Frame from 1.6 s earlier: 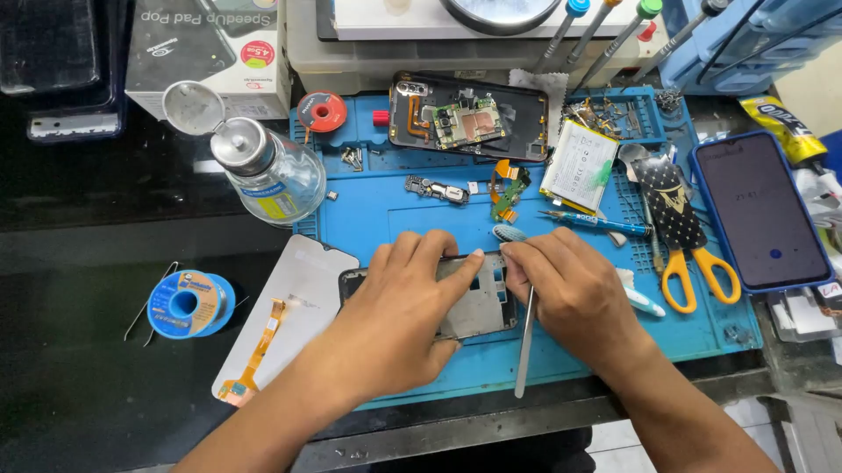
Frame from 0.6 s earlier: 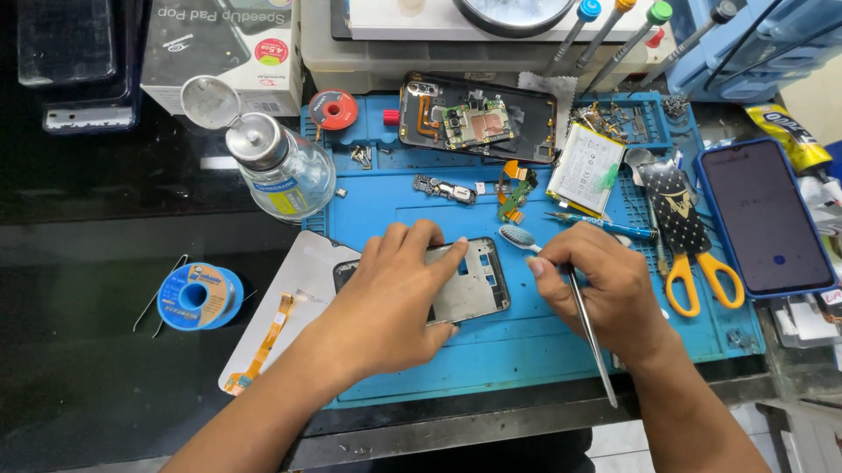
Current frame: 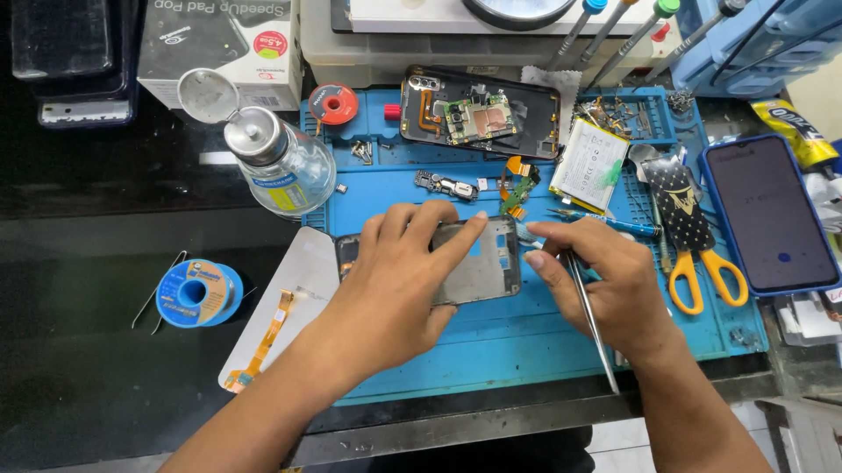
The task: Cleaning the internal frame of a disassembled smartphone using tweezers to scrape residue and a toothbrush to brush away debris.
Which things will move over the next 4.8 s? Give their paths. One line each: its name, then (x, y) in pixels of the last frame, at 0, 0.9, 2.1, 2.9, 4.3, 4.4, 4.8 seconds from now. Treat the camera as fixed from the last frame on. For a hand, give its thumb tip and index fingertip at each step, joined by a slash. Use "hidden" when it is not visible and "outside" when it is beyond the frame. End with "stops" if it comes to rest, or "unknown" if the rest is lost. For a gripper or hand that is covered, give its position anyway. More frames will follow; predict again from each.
smartphone internal frame: (429, 267) (451, 235) (442, 275) (444, 271) (438, 244) stops
metal tweezers: (591, 318) (638, 284) (617, 317) (612, 320) (590, 331) (584, 342) (588, 334)
left hand: (448, 308)/(481, 217) (412, 204)/(392, 149) (399, 241)/(384, 210) (415, 238)/(399, 190) (415, 217)/(401, 174) stops
right hand: (531, 259)/(532, 229) (569, 230)/(547, 209) (542, 300)/(553, 295) (540, 300)/(545, 295) (518, 309)/(526, 304) (518, 323)/(517, 319) (514, 318)/(519, 312)

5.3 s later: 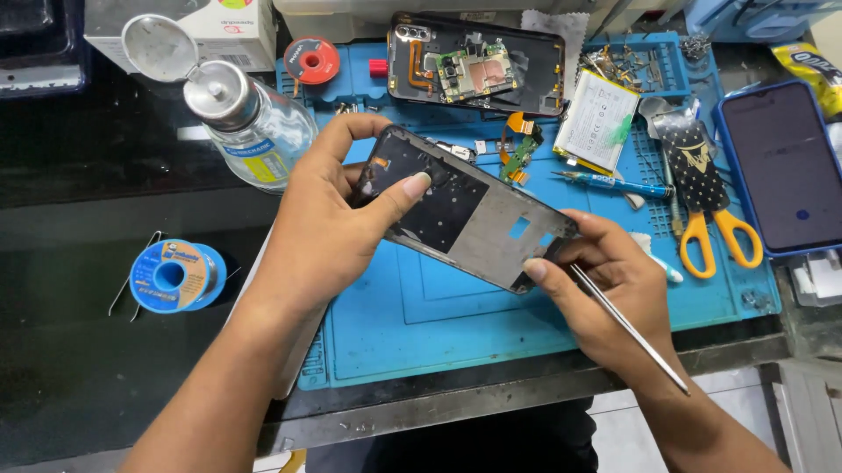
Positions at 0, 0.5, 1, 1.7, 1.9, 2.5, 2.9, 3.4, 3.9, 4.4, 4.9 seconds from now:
smartphone internal frame: (463, 210) (485, 264) (432, 269) (434, 280) (436, 281) (437, 283) (432, 279) stops
metal tweezers: (624, 322) (659, 273) (622, 259) (558, 230) (561, 244) (557, 251) (525, 277) (524, 249) (560, 270) (541, 251) (524, 267)
left hand: (423, 181)/(398, 140) (469, 266)/(475, 227) (447, 244)/(418, 239) (437, 233)/(402, 188) (439, 232)/(400, 187) (438, 232)/(405, 190) (433, 227)/(404, 186) (431, 228)/(403, 185) (422, 224)/(395, 182) (420, 224)/(395, 183) (418, 230)/(388, 182)
right hand: (535, 267)/(562, 215) (559, 213)/(556, 168) (537, 231)/(541, 239) (486, 234)/(505, 229) (489, 241)/(509, 237) (489, 247)/(511, 248) (501, 227)/(460, 219) (514, 216)/(468, 230) (520, 242)/(484, 208) (474, 247)/(488, 244) (472, 241)/(483, 246)

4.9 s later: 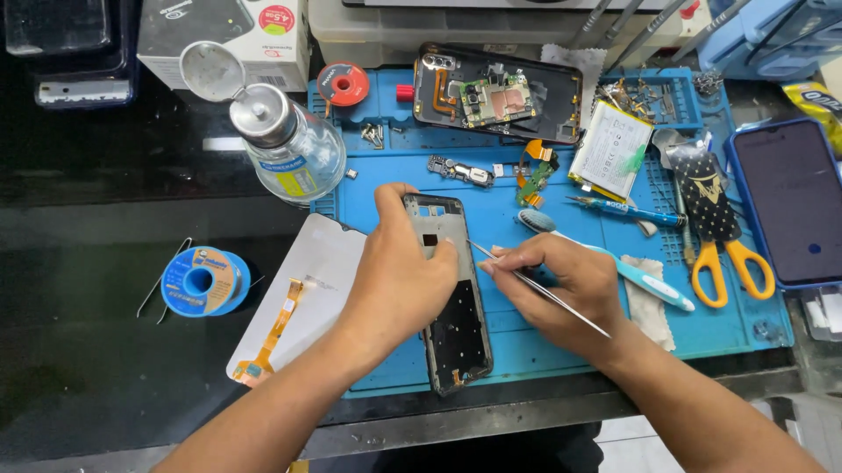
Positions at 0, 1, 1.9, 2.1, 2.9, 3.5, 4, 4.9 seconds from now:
metal tweezers: (539, 288) (549, 281) (548, 284) (550, 283) (540, 306) (539, 296) stops

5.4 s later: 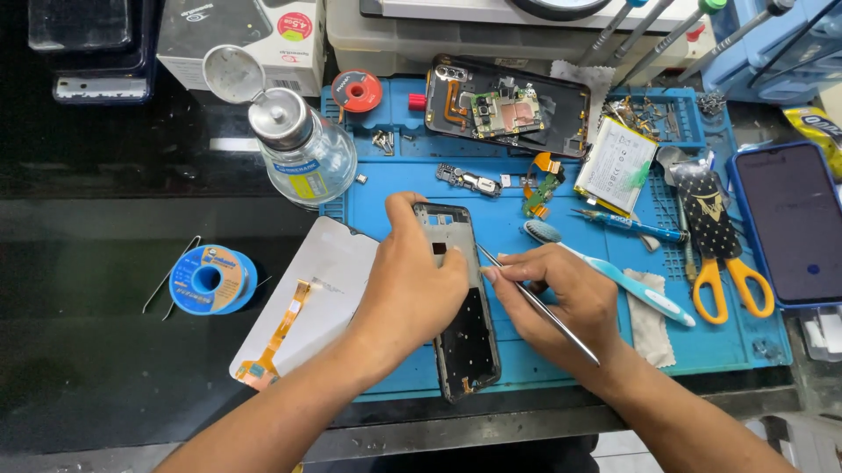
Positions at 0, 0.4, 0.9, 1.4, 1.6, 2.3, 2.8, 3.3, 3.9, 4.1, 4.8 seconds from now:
metal tweezers: (538, 305) (536, 313) (536, 321) (536, 318) (556, 295) (544, 310) (530, 321) (533, 315) (537, 311) (532, 310) (532, 316)
right hand: (491, 264)/(503, 277) (489, 267)/(505, 286) (489, 271)/(505, 291) (492, 272)/(506, 286) (506, 263)/(512, 258) (502, 280)/(503, 286) (492, 295)/(499, 299) (495, 288)/(499, 290) (499, 276)/(504, 291) (491, 273)/(499, 289) (491, 282)/(503, 298)

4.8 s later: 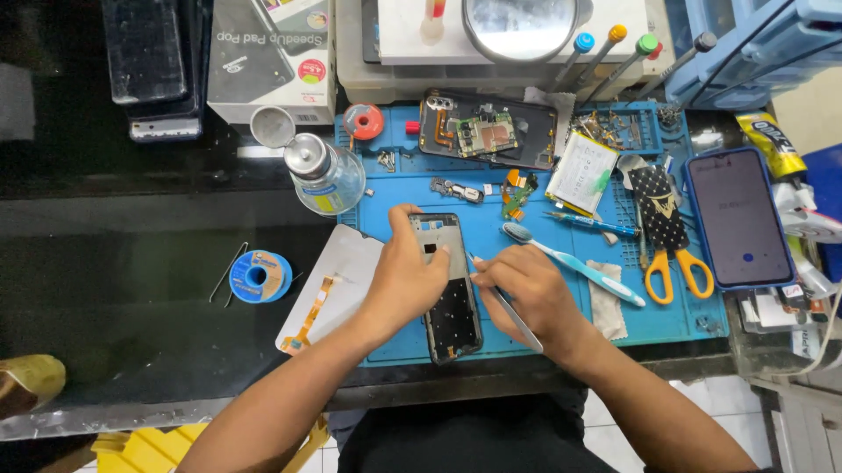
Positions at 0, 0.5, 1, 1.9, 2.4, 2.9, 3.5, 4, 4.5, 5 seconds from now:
smartphone internal frame: (446, 286) (444, 287) (445, 283) (444, 269) stops
metal tweezers: (504, 302) (499, 286) (496, 279) (499, 276) (501, 291) (498, 283) (500, 290) (497, 275) (492, 261) (494, 263)
left hand: (441, 254)/(421, 219) (442, 252)/(421, 218) (444, 250)/(424, 217) (441, 236)/(419, 202) stops
right hand: (473, 276)/(481, 288) (468, 259)/(472, 269) (470, 253)/(471, 264) (471, 248)/(475, 259) (475, 262)/(475, 270) (470, 254)/(470, 261) (472, 261)/(473, 269) (468, 244)/(471, 253) (464, 234)/(468, 240) (468, 236)/(470, 242)

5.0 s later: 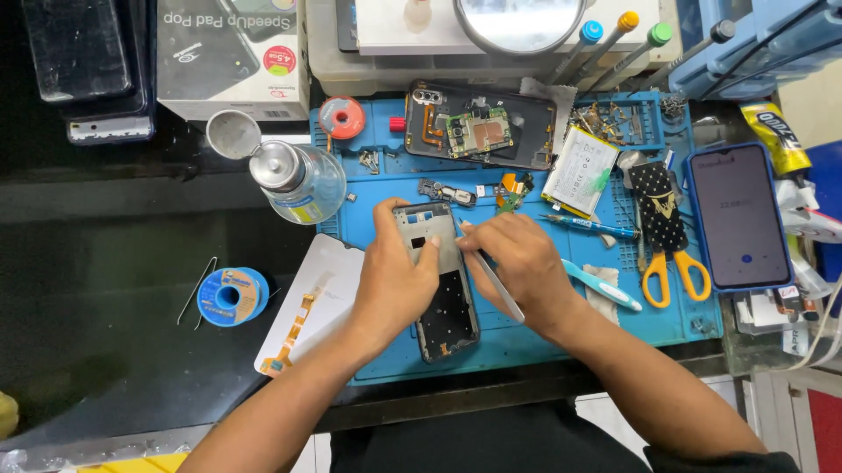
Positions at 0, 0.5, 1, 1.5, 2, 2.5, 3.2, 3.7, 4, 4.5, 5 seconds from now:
metal tweezers: (489, 271) (492, 281) (491, 266) (495, 277) (498, 279) (502, 307) (508, 316) (502, 318) stops
right hand: (461, 241)/(463, 249) (461, 249)/(463, 259) (459, 238)/(465, 247) (462, 248)/(467, 256) (468, 248)/(471, 258) (472, 278)/(474, 287) (474, 285)/(474, 293) stops

